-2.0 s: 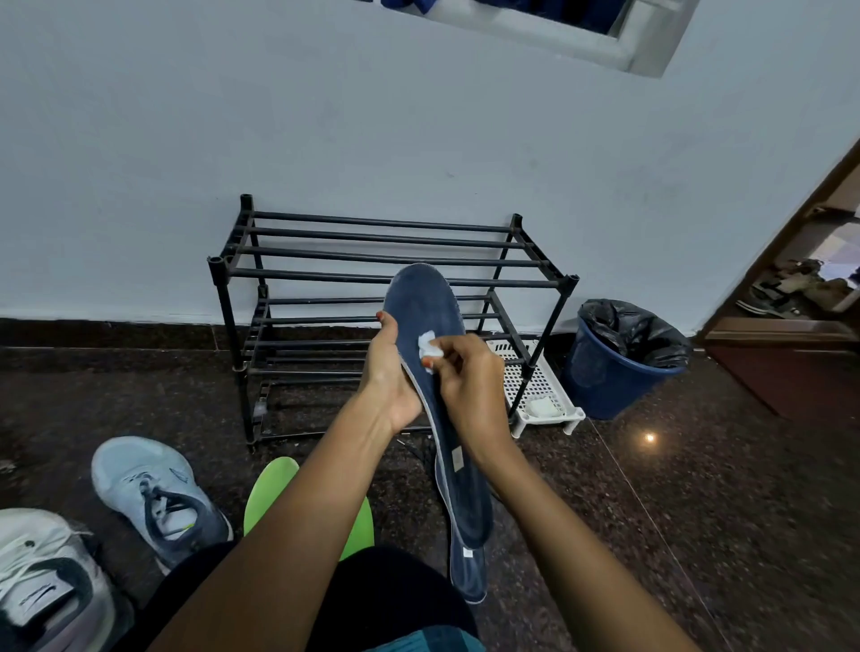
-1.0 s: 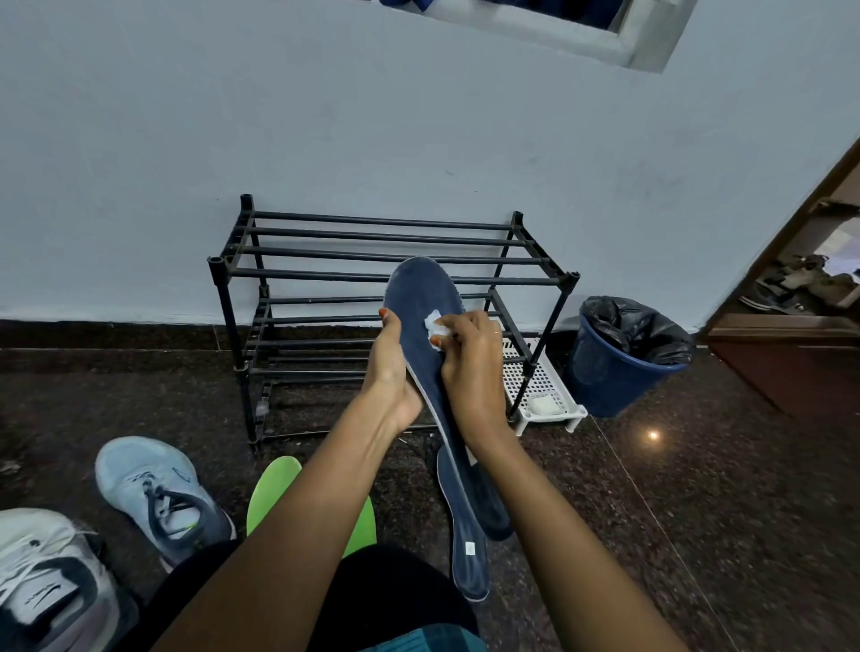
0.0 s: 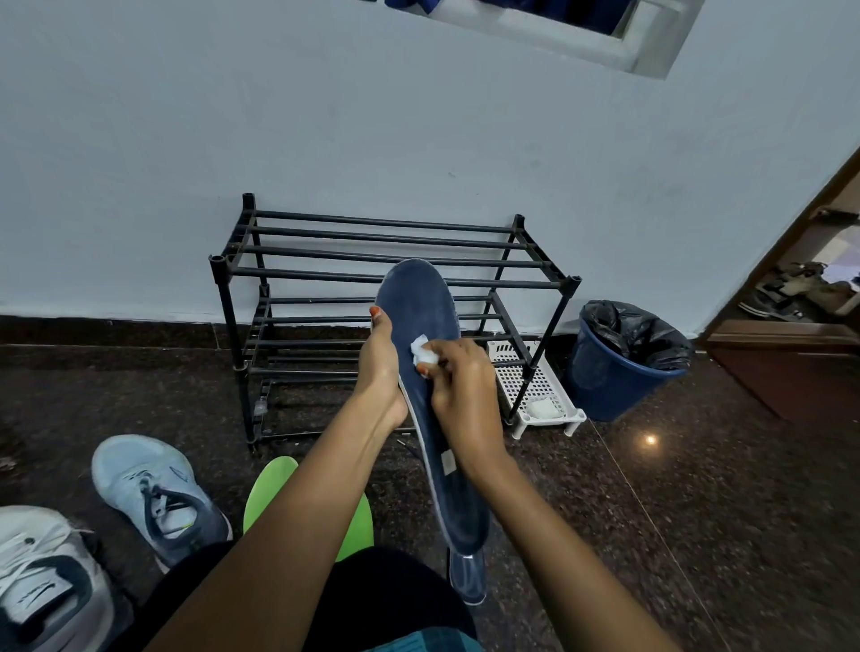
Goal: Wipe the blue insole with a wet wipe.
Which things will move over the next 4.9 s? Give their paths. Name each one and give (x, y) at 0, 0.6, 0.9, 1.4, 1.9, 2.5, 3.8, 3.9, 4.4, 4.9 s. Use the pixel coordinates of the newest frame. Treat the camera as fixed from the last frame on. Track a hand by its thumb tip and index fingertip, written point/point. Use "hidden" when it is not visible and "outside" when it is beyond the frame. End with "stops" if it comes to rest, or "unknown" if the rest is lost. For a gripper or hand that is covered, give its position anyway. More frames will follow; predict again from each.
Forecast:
dark blue insole: (430, 383) (432, 380) (432, 383) (432, 381) (439, 377) (451, 389) (447, 374) (451, 374) (444, 376) (436, 376)
white wet wipe: (423, 351) (431, 356) (440, 350) (430, 352) (446, 332) (458, 322) (451, 347) (458, 338) (446, 344) (440, 332)
left hand: (383, 301)/(428, 324) (381, 303)/(425, 323) (377, 303)/(421, 324) (382, 302)/(427, 325) (421, 317)/(435, 325) (442, 335)/(445, 341) (436, 328)/(438, 326) (443, 329)/(445, 328) (434, 332)/(436, 331) (426, 329)/(430, 331)
right hand: (432, 360)/(424, 345) (442, 367)/(430, 348) (449, 363)/(439, 344) (447, 363)/(428, 340) (463, 347)/(448, 318) (470, 336)/(457, 319) (463, 352)/(452, 335) (471, 341)/(461, 325) (462, 348)/(448, 331) (450, 339)/(440, 320)

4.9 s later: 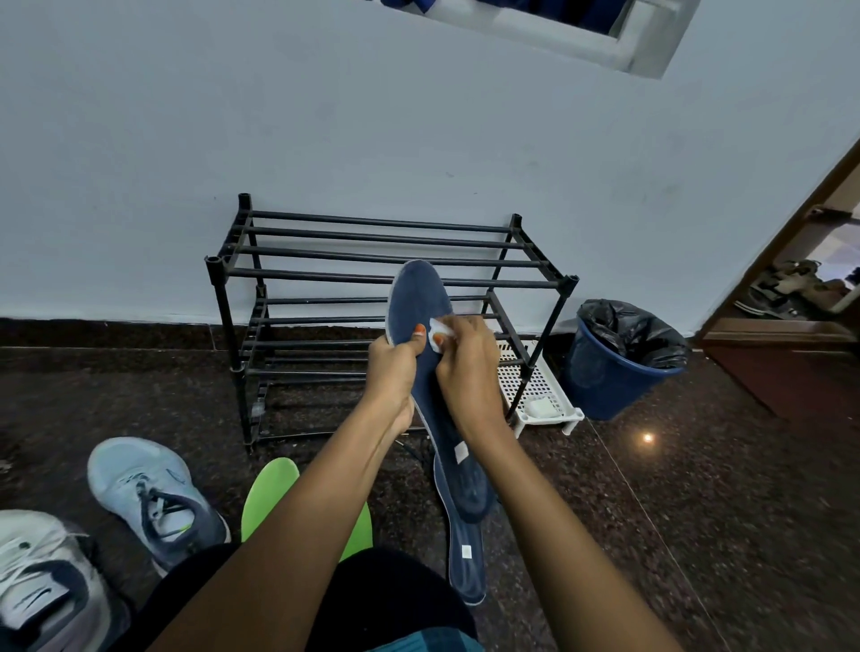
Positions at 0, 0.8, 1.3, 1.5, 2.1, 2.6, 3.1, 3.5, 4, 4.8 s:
dark blue insole: (434, 376) (431, 372) (430, 370) (439, 373) (440, 371) (451, 369) (446, 367) (441, 369) (447, 368) (424, 357)
white wet wipe: (438, 332) (434, 367) (426, 364) (448, 351) (454, 352) (473, 330) (449, 341) (439, 355) (432, 349) (414, 385)
left hand: (424, 329)/(429, 332) (419, 320)/(425, 325) (418, 323)/(425, 324) (425, 324)/(432, 325) (428, 320)/(435, 323) (450, 316)/(463, 326) (416, 301)/(467, 329) (395, 297)/(464, 331) (397, 303)/(467, 325) (374, 297)/(441, 311)
right hand: (449, 340)/(438, 320) (450, 379)/(430, 351) (443, 373)/(423, 349) (465, 357)/(449, 337) (467, 357)/(450, 339) (469, 331)/(469, 320) (444, 351)/(440, 313) (429, 356)/(431, 344) (441, 351)/(430, 343) (421, 383)/(403, 385)

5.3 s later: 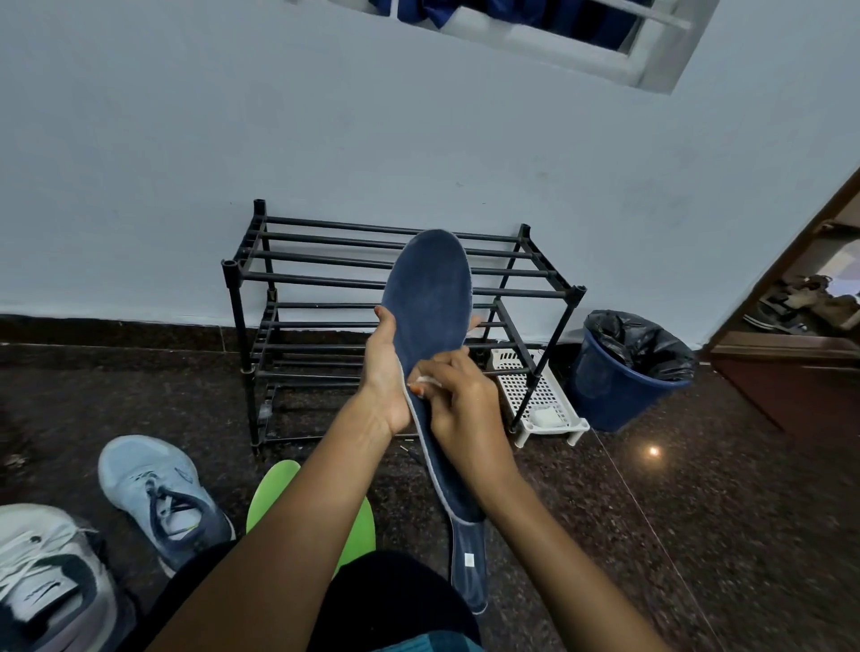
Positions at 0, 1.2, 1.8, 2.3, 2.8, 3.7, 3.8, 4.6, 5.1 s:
dark blue insole: (435, 362) (441, 366) (431, 359) (424, 357) (398, 349) (356, 347) stops
white wet wipe: (426, 382) (422, 373) (419, 373) (420, 375) (396, 361) (363, 366) (367, 358) (365, 340) (379, 347)
left hand: (385, 302)/(448, 318) (389, 306)/(455, 322) (383, 303)/(456, 321) (369, 297)/(446, 307) (343, 294)/(425, 301) (307, 283)/(374, 285) (325, 281)/(379, 290) (327, 306)/(383, 328) (341, 328)/(374, 344)
right hand: (431, 383)/(412, 381) (422, 380)/(402, 374) (419, 378)/(405, 373) (416, 379)/(403, 374) (396, 366)/(377, 358) (352, 367)/(342, 358) (356, 357)/(349, 345) (360, 342)/(361, 325) (375, 347)/(371, 338)

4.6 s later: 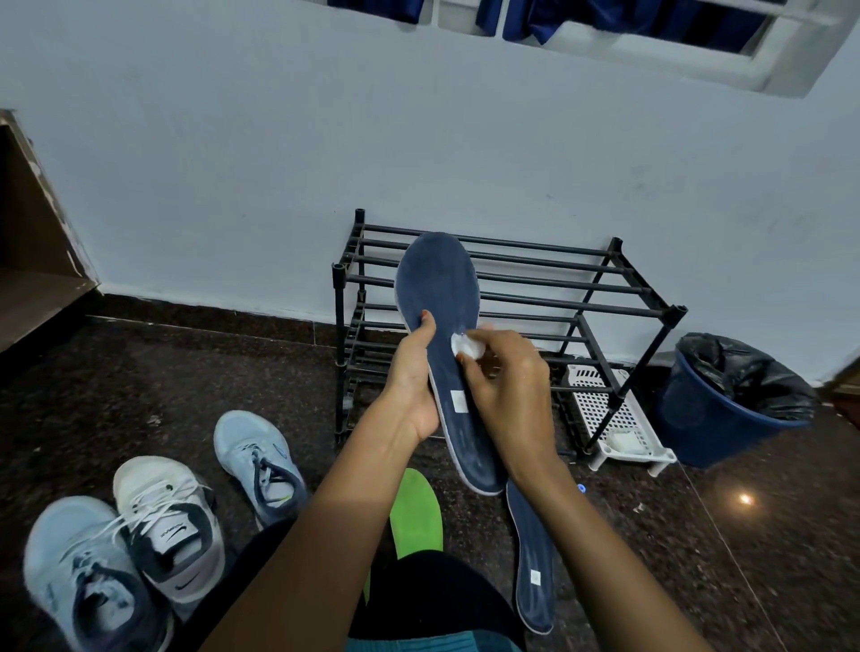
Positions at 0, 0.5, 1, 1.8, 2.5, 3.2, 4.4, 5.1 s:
dark blue insole: (449, 355) (453, 356) (454, 360) (469, 364) (461, 355) (475, 359) (471, 359) (480, 365)
white wet wipe: (466, 345) (475, 353) (464, 352) (488, 332) (472, 342) (484, 343) (484, 330) (513, 335)
left hand: (432, 311)/(482, 335) (441, 332)/(472, 350) (444, 333)/(471, 347) (456, 330)/(481, 343) (449, 329)/(470, 340) (465, 336)/(487, 347) stops
right hand: (462, 347)/(463, 331) (472, 352)/(467, 344) (457, 351)/(450, 346) (484, 331)/(478, 323) (482, 346)/(463, 343) (493, 345)/(477, 344) (490, 331)/(477, 328) (512, 335)/(494, 338)

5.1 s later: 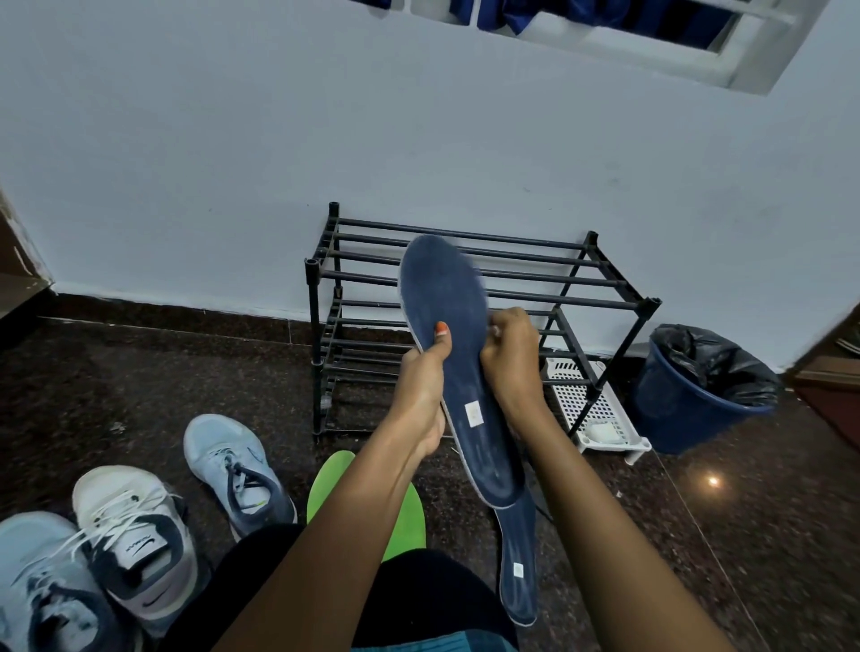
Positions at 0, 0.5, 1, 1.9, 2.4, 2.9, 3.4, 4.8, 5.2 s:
dark blue insole: (460, 362) (447, 355) (445, 343) (449, 338) (458, 346) (455, 349) (448, 356) (459, 352) (447, 347)
white wet wipe: (492, 329) (462, 331) (459, 350) (466, 353) (456, 347) (463, 371) (456, 392) (469, 355) (484, 378)
left hand: (446, 326)/(466, 337) (437, 324)/(453, 334) (432, 317)/(451, 327) (422, 305)/(483, 324) (432, 316)/(485, 332) (423, 316)/(495, 337) (410, 315)/(470, 328) (430, 320)/(480, 339) (415, 308)/(457, 319)
right hand: (491, 330)/(473, 333) (467, 328)/(456, 324) (466, 352)/(448, 349) (467, 354)/(452, 347) (459, 348)/(442, 345) (471, 373)/(453, 370) (464, 392)/(443, 386) (469, 351)/(458, 351) (471, 378)/(473, 371)

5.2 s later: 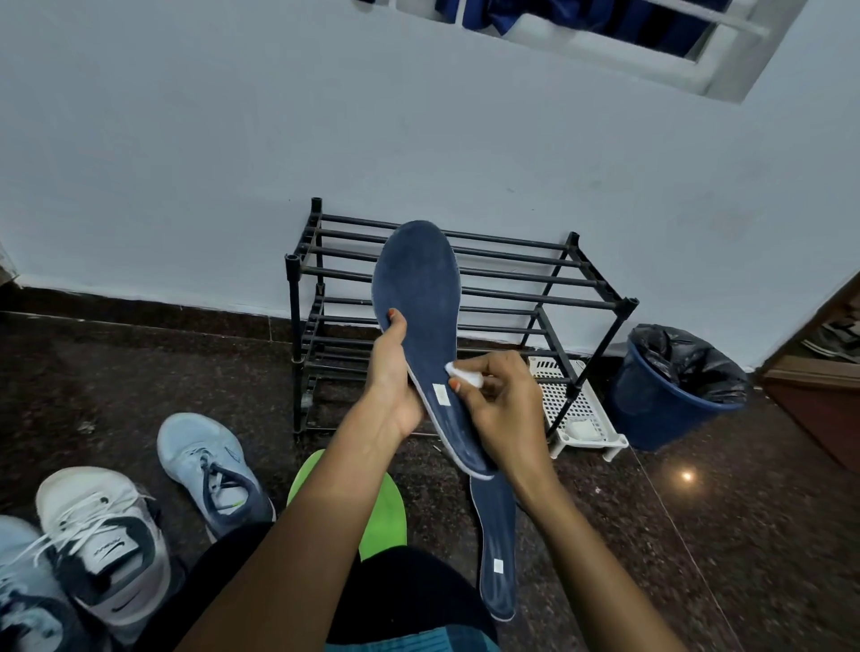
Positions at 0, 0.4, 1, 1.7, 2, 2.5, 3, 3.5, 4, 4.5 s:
white wet wipe: (465, 375) (454, 360) (453, 378) (434, 358) (429, 369) (435, 384) (431, 396) (431, 414) (429, 414) (437, 386)
left hand: (397, 305)/(440, 317) (419, 319)/(474, 344) (401, 317)/(456, 328) (402, 306)/(464, 314) (402, 306)/(464, 315) (411, 308)/(471, 326) (408, 311)/(472, 328) (401, 309)/(466, 325) (393, 308)/(459, 322) (391, 307)/(459, 309)
right hand: (452, 376)/(454, 368) (464, 376)/(450, 351) (469, 382)/(445, 372) (435, 365)/(424, 350) (446, 376)/(414, 361) (451, 391)/(421, 376) (447, 401)/(418, 388) (440, 418)/(413, 404) (441, 418)/(415, 403) (451, 390)/(426, 376)

